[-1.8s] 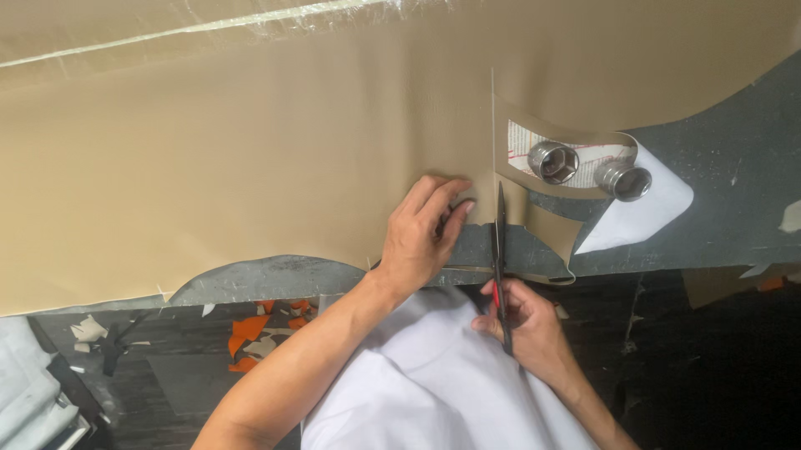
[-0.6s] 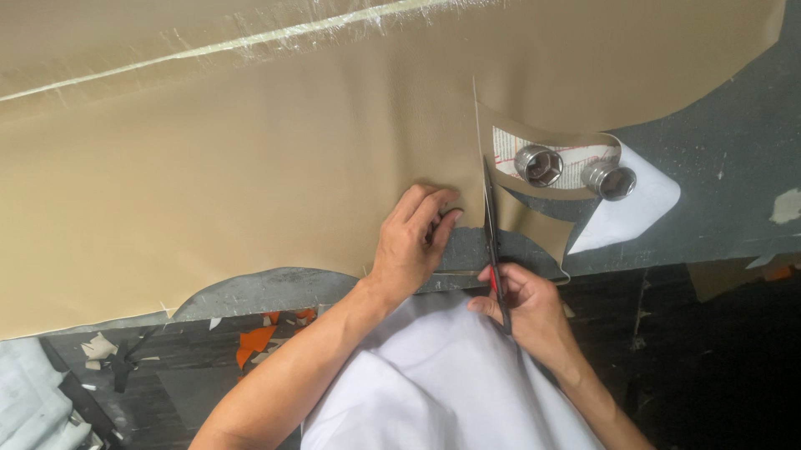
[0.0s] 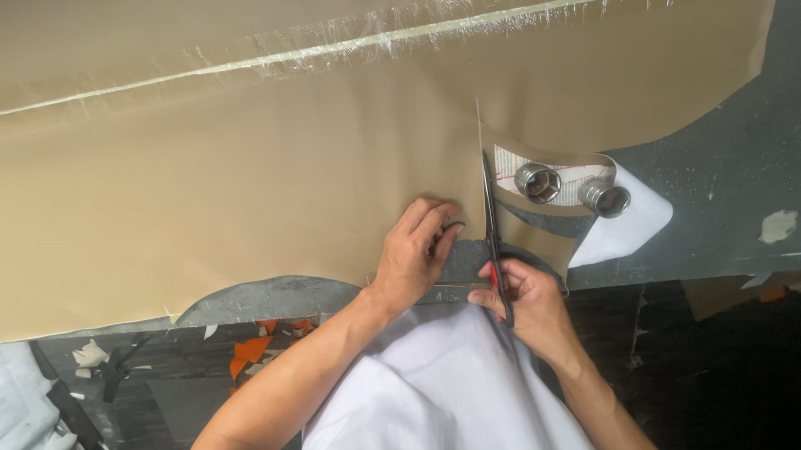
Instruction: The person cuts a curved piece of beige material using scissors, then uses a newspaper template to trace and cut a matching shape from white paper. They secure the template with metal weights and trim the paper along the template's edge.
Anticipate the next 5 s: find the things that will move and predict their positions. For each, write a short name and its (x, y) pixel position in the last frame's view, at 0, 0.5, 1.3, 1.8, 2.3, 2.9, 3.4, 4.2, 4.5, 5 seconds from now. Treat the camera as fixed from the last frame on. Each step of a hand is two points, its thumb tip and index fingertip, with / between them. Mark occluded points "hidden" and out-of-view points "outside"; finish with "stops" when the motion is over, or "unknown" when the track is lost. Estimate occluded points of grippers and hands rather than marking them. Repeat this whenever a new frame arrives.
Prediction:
red and black scissors: (493, 244) (492, 230) (574, 242) outside outside stops
metal socket weight: (537, 183) (537, 183) (537, 183) (537, 183) (537, 183) (547, 162) (579, 172) outside stops
metal socket weight: (605, 198) (605, 198) (605, 198) (605, 198) (605, 198) (684, 185) outside outside stops
small curved newspaper template with red writing: (569, 183) (569, 183) (569, 183) (569, 183) (569, 183) (569, 183) (569, 183) (591, 159) (570, 164) (747, 124)
curved beige cut piece: (557, 210) (557, 210) (557, 210) (557, 210) (557, 210) (557, 210) (557, 210) (582, 172) (571, 187) (717, 167)
small beige offcut: (536, 243) (536, 243) (536, 243) (612, 256) hidden hidden hidden hidden hidden hidden
left hand: (458, 230)/(458, 209) (457, 231)/(457, 210) (500, 233)/(505, 215) (543, 255)/(569, 229) (470, 308)/(456, 289) (576, 181)/(564, 141) (597, 180)/(585, 149) (659, 201)/(668, 188) (608, 211)/(583, 192) (778, 189)/(752, 151)
right hand: (470, 296)/(480, 278) (466, 279)/(477, 263) (549, 306)/(558, 271) (763, 205)/outside (775, 184)/(797, 126) (701, 222)/(714, 177) outside (702, 164)/(703, 143) (634, 166)/(634, 125) (781, 169)/(778, 144)

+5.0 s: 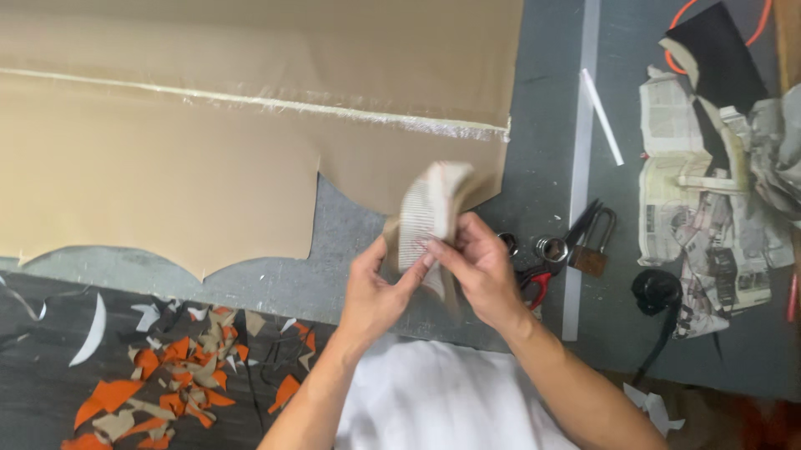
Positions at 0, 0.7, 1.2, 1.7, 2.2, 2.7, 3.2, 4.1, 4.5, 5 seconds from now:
small curved newspaper template with red writing: (428, 219) (399, 231) (414, 201) (393, 165) (393, 165) (393, 165) (393, 165) (393, 165) (405, 164) (478, 209)
curved beige cut piece: (432, 250) (401, 224) (411, 238) (416, 233) (410, 257) (413, 267) (413, 267) (411, 273) (397, 258) (397, 258)
white marking pencil: (603, 117) (591, 96) (583, 148) (470, 277) (492, 313) (430, 315) (440, 312) (478, 327) (517, 382) (572, 286)
left hand: (427, 258)/(422, 233) (372, 227)/(380, 185) (369, 203)/(371, 200) (409, 246)/(418, 215) (412, 297)/(420, 273) (391, 280)/(419, 253) (391, 276)/(423, 248) (393, 283)/(419, 247) (360, 190)/(348, 154) (486, 252)/(492, 215)
right hand: (433, 247)/(433, 231) (604, 128)/(614, 105) (587, 163)/(581, 140) (446, 261)/(452, 256) (479, 295)/(472, 278) (413, 294)/(412, 278) (422, 290)/(421, 277) (462, 300)/(469, 292) (510, 338)/(509, 321) (543, 247)/(533, 227)

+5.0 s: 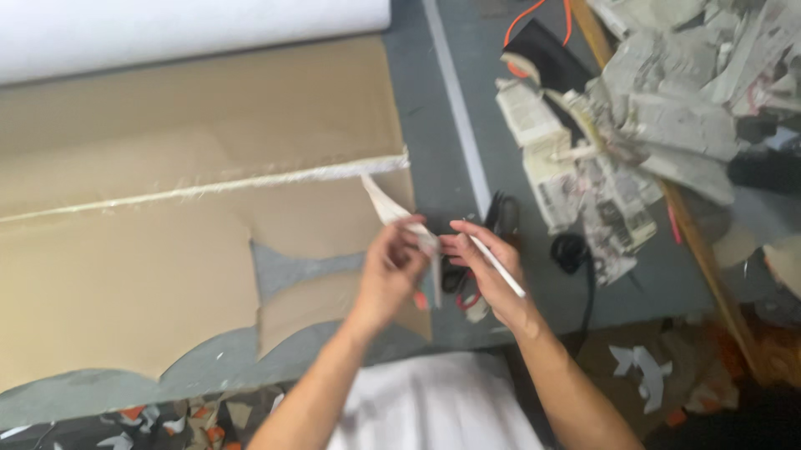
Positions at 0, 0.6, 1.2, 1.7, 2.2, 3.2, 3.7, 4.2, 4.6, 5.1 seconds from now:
small curved newspaper template with red writing: (407, 228) (582, 154) (608, 165) (608, 165) (608, 165) (608, 165) (608, 165) hidden hidden hidden
white marking pencil: (496, 264) (646, 155) outside (798, 40) (725, 39) (693, 54) (729, 79) (599, 213) (610, 205) (611, 204)
dark curved newspaper strip template: hidden hidden outside (783, 38) (760, 28) (683, 48) (701, 64) (564, 208) (572, 188) (570, 185)
left hand: (423, 261)/(417, 229) (636, 185)/(634, 148) (566, 203)/(568, 183) (548, 212)/(550, 196) (554, 211)/(556, 192) (539, 261)/(537, 241) (565, 249)/(564, 231) (560, 247)/(535, 227) (545, 217)/(538, 212) (550, 215)/(548, 210)
right hand: (462, 241)/(452, 227) (606, 141)/(601, 122) (798, 36)/outside (788, 42)/(792, 41) (725, 46)/(741, 33) (685, 51)/(702, 43) (697, 74)/(728, 58) (582, 213)/(592, 201) (583, 205)/(598, 191) (581, 204)/(598, 190)

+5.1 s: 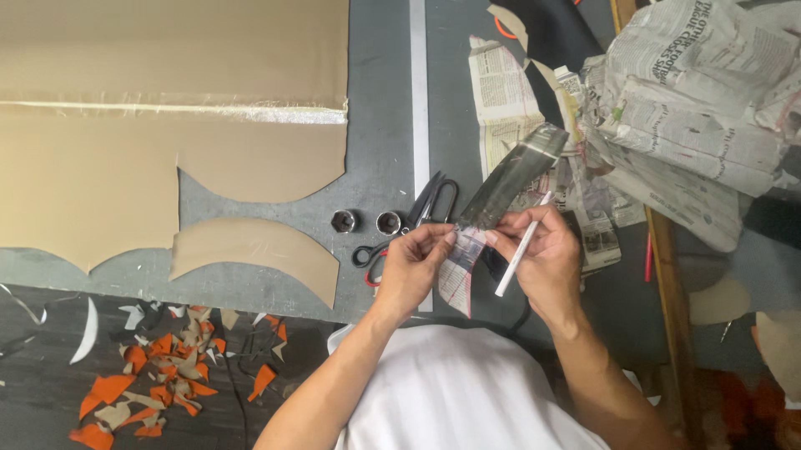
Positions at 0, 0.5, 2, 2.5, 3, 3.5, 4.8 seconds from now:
white marking pencil: (523, 245) (486, 278) (460, 248) stops
dark curved newspaper strip template: (488, 210) (407, 214) (405, 262) (484, 239) (521, 129) (524, 117) (575, 98)
folded newspaper pattern piece: (695, 135) (695, 135) (695, 135) (695, 135) (695, 135) (704, 141) outside
left hand: (453, 236)/(461, 230) (391, 240)/(391, 226) (396, 271)/(409, 249) (429, 253)/(442, 238) (466, 178)/(467, 163) (470, 172)/(467, 158) (498, 151)/(491, 126)
right hand: (491, 235)/(514, 225) (464, 274)/(472, 259) (450, 273)/(463, 242) (591, 244)/(590, 234) (730, 128)/(739, 109) (681, 150)/(685, 125) (782, 67)/(757, 55)

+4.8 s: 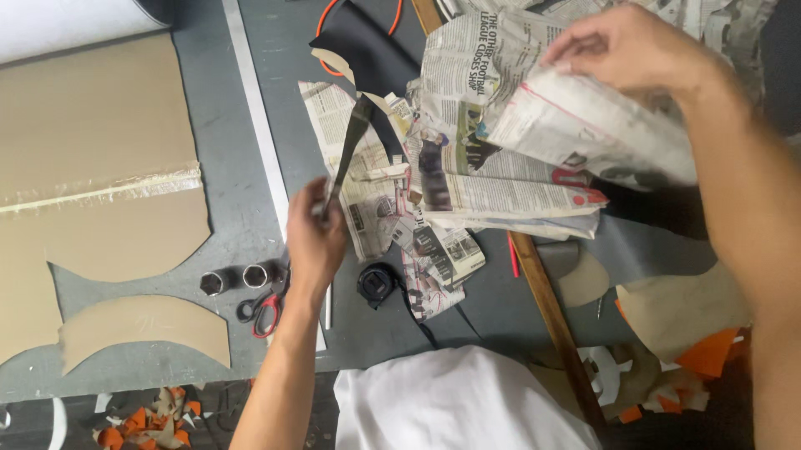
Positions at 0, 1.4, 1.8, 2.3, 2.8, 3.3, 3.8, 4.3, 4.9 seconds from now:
dark curved newspaper strip template: (345, 162) (345, 189) (345, 189) (345, 189) (345, 189) (345, 189) (345, 189) (331, 169) (327, 160)
large rounded newspaper template: (488, 100) (488, 100) (497, 129) (515, 139) (477, 104) (448, 177) (466, 187) (477, 194) (504, 179)
rusty padlock: hidden (565, 123) (553, 137) (555, 151) hidden hidden hidden hidden hidden
left hand: (332, 203)/(321, 180) (458, 180)/(452, 175) (432, 87)/(410, 51) (467, 75)/(459, 71) (523, 250)/(548, 202) (556, 273)/(568, 223) (326, 174)/(295, 143) (305, 195)/(303, 192) (314, 200)/(312, 188)
right hand: (571, 70)/(549, 61) (600, 241)/(567, 221) (543, 162)/(540, 130) (545, 162)/(544, 128) (541, 190)/(550, 151) (561, 182)/(558, 153) (556, 157)/(538, 137) (544, 109)/(527, 91) (675, 74)/(645, 59)

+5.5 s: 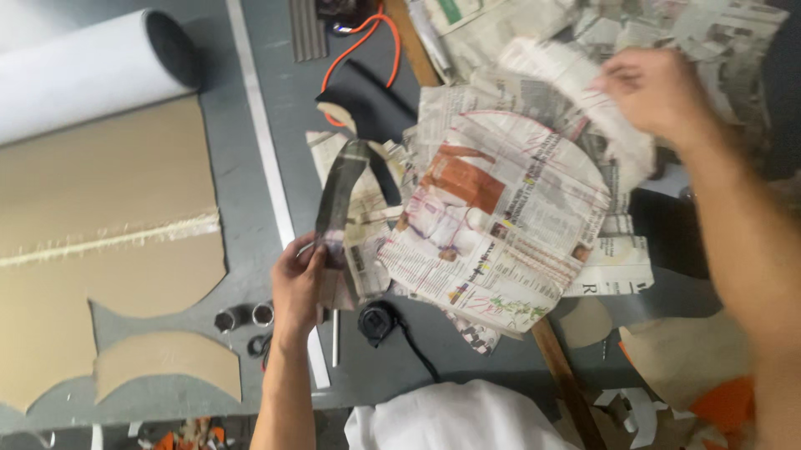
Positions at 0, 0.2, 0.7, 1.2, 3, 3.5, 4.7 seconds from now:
dark curved newspaper strip template: (335, 219) (347, 212) (356, 208) (349, 217) (249, 309) (241, 308) (316, 274)
large rounded newspaper template: (497, 219) (497, 219) (497, 219) (497, 219) (497, 219) (511, 215) (589, 183)
wide curved newspaper template: (588, 98) (576, 95) (570, 95) (569, 103) hidden hidden hidden
left hand: (322, 247)/(324, 233) (322, 248)/(322, 235) (327, 251)/(326, 238) (325, 254)/(323, 241) (320, 276)/(327, 251) (316, 280)/(321, 255) (365, 261)/(374, 255)
right hand: (602, 88)/(607, 76) (577, 96)/(578, 84) (565, 98)/(569, 85) (566, 102)/(571, 88) (584, 118)/(591, 104) (571, 137)/(579, 125) (447, 281)/(443, 237)

